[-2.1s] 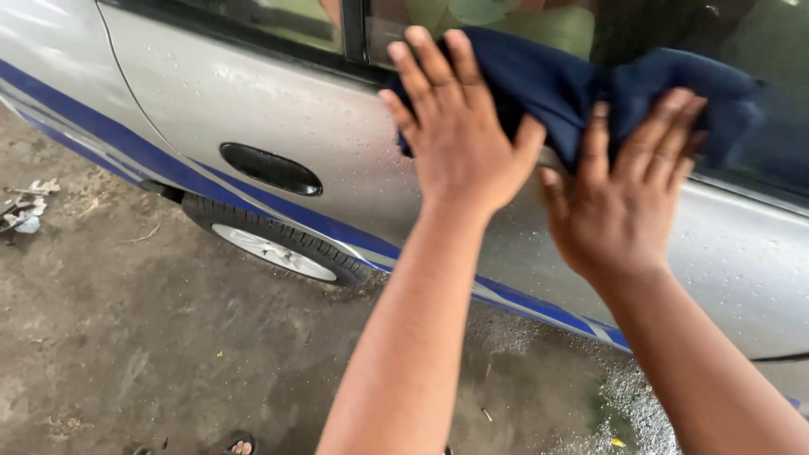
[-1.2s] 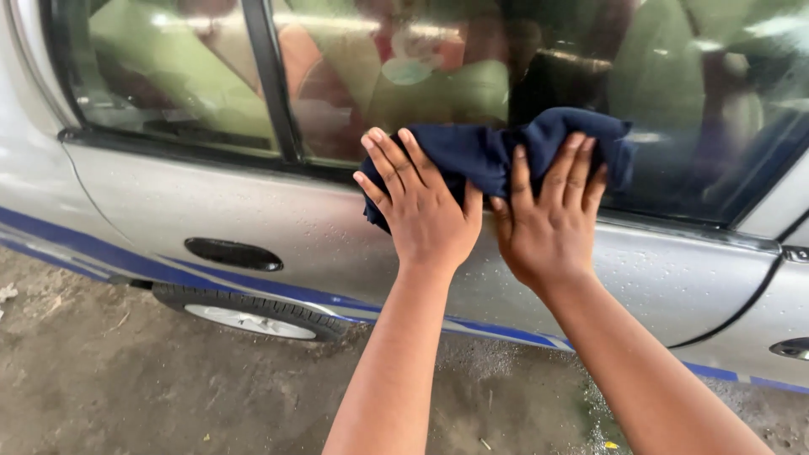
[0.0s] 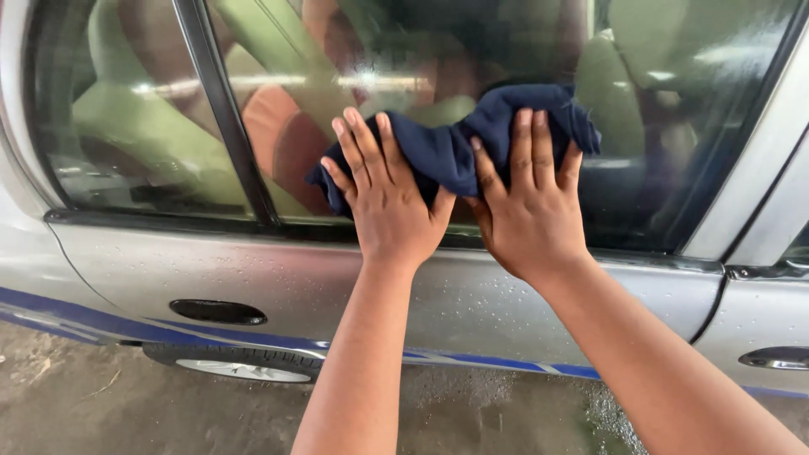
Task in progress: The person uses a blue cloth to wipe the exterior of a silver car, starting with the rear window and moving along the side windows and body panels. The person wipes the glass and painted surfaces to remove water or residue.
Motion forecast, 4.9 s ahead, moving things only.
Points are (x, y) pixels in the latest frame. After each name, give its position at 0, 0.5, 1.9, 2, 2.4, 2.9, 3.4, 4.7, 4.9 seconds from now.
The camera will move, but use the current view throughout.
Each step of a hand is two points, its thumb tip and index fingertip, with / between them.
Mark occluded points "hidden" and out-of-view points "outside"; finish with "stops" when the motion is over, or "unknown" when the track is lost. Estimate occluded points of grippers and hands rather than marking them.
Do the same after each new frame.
dark blue cloth: (458, 149) (463, 105) (483, 94) (497, 42) (423, 49) outside outside outside outside
left hand: (455, 173)/(378, 118) (464, 144)/(383, 74) (483, 137)/(409, 66) (494, 97)/(409, 4) (440, 92)/outside (457, 3)/outside (520, 10)/outside (482, 54)/outside (533, 69)/outside
right hand: (467, 194)/(473, 138) (483, 153)/(494, 84) (507, 139)/(517, 65) (521, 83)/outside (455, 110)/(449, 35) outside outside (505, 42)/outside (567, 20)/outside

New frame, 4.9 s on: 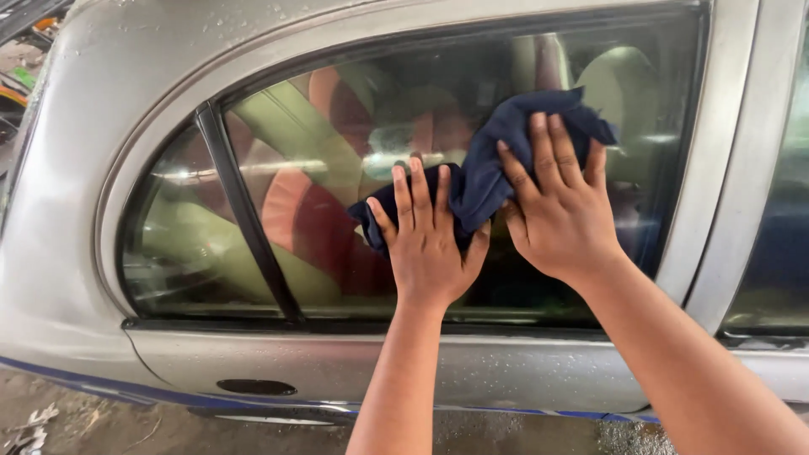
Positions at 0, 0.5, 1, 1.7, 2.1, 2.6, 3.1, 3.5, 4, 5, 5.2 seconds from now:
dark blue cloth: (480, 179) (478, 223) (453, 264) (508, 251) (458, 281) (400, 263) (424, 265) (434, 282) (426, 295) (434, 365) (439, 363)
left hand: (486, 226)/(442, 166) (460, 260)/(423, 215) (429, 279)/(397, 247) (498, 284)/(470, 245) (453, 301)/(424, 262) (400, 273)/(359, 241) (399, 289)/(356, 261) (406, 297)/(365, 272) (404, 308)/(365, 278) (411, 387)/(412, 364) (413, 375)/(410, 353)
right hand: (504, 199)/(502, 142) (505, 240)/(511, 186) (477, 290)/(477, 244) (524, 264)/(533, 207) (475, 307)/(473, 265) (427, 296)/(420, 264) (446, 278)/(464, 234) (454, 299)/(479, 249) (451, 308)/(458, 269) (452, 369)/(454, 344) (457, 371)/(471, 343)

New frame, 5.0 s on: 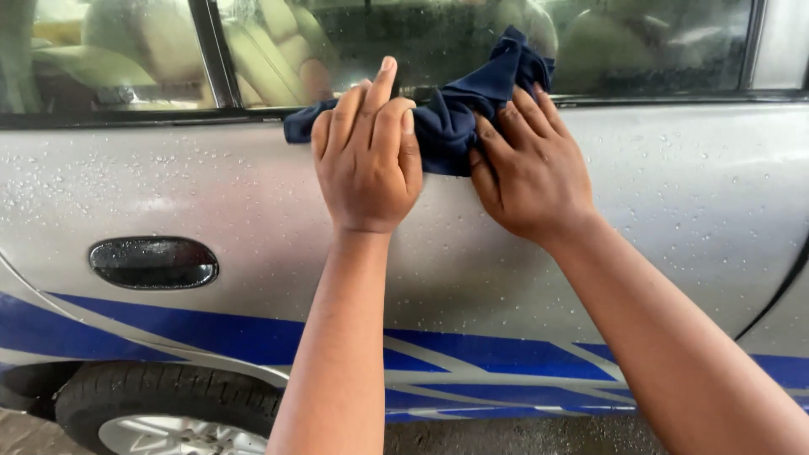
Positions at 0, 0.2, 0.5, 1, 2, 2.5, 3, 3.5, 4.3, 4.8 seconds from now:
dark blue cloth: (442, 120) (450, 128) (448, 167) (415, 166) (492, 194) (463, 223) (484, 243) (474, 260) (509, 265) (444, 258)
left hand: (404, 117)/(407, 110) (408, 146)/(404, 104) (395, 172)/(398, 119) (383, 183)/(350, 169) (467, 200)/(377, 164) (448, 238)/(371, 197) (460, 274)/(387, 235) (459, 305)/(383, 282) (474, 312)/(395, 296) (428, 293)/(357, 261)
right hand: (473, 153)/(473, 114) (482, 151)/(502, 87) (460, 210)/(484, 147) (430, 211)/(433, 147) (506, 231)/(540, 162) (473, 256)/(492, 193) (497, 269)/(527, 210) (488, 285)/(498, 227) (518, 288)/(549, 229) (458, 292)/(458, 238)

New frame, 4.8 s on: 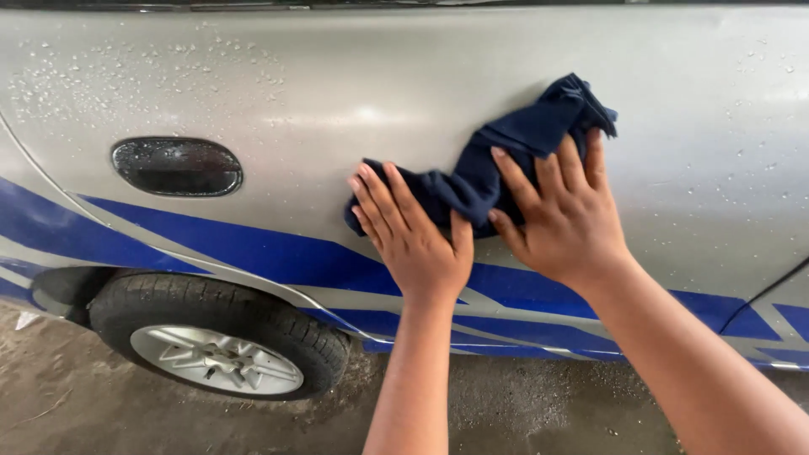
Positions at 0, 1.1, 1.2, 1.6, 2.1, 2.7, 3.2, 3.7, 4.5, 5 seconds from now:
dark blue cloth: (478, 169) (425, 145) (436, 146) (440, 122) (438, 102) hidden hidden (472, 124) (494, 89) (509, 104)
left hand: (459, 204)/(387, 167) (416, 255)/(372, 228) (436, 280)/(406, 247) (453, 210)/(406, 165) (430, 170)/(399, 123) unknown
right hand: (489, 208)/(495, 149) (438, 188)/(430, 120) (453, 182)/(440, 118) (436, 175)/(439, 96) (420, 140)/(453, 58) (521, 200)/(562, 139) (550, 204)/(585, 155) (453, 143)/(477, 58) (484, 123)/(536, 32) (494, 149)/(547, 56)

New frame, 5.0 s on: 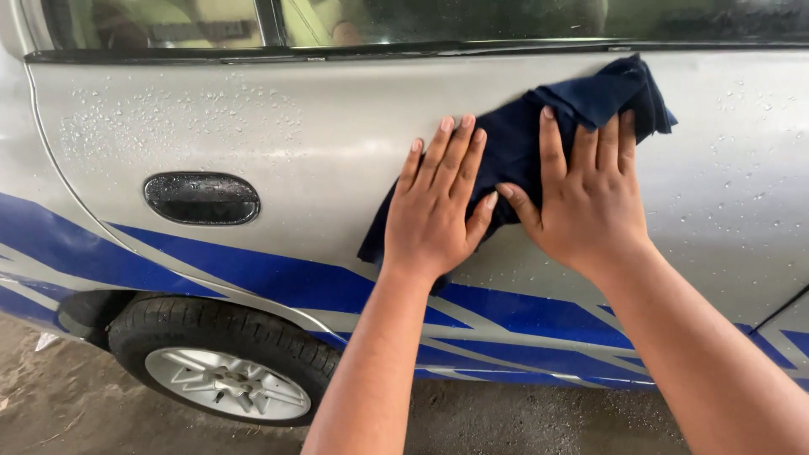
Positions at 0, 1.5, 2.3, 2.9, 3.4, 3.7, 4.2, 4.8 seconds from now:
dark blue cloth: (516, 149) (628, 131) (746, 167) (675, 164) (582, 163) (534, 206) (481, 191) (434, 193)
left hand: (496, 194)/(483, 133) (604, 167)/(607, 100) (722, 194)/(749, 130) (651, 206)/(664, 148) (551, 250)/(562, 221) (499, 294)/(482, 270) (474, 259)/(429, 225) (413, 248)/(362, 209)
right hand: (503, 189)/(549, 107) (613, 167)/(651, 104) (722, 198)/(784, 139) (652, 199)/(711, 129) (565, 155)/(651, 85) (512, 217)/(569, 155) (473, 199)/(512, 126) (426, 233)/(472, 124)

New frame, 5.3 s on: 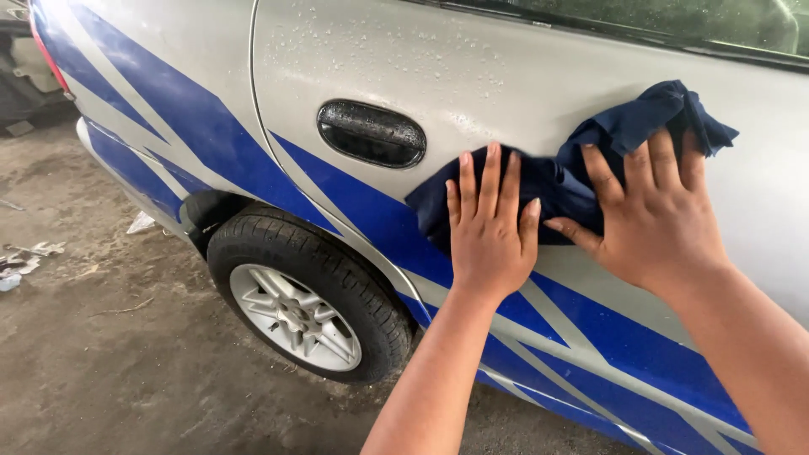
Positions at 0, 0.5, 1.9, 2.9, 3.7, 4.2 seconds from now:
dark blue cloth: (566, 174) (536, 131) (548, 114) (579, 146) (650, 230) (669, 237)
left hand: (537, 205)/(516, 157) (521, 164)/(509, 114) (532, 136)/(523, 82) (561, 169)/(542, 119) (627, 250)/(639, 199) (637, 255)/(642, 198)
right hand: (556, 226)/(592, 142) (533, 167)/(558, 93) (538, 149)/(578, 91) (574, 178)/(604, 124) (627, 268)/(699, 219) (636, 272)/(731, 216)

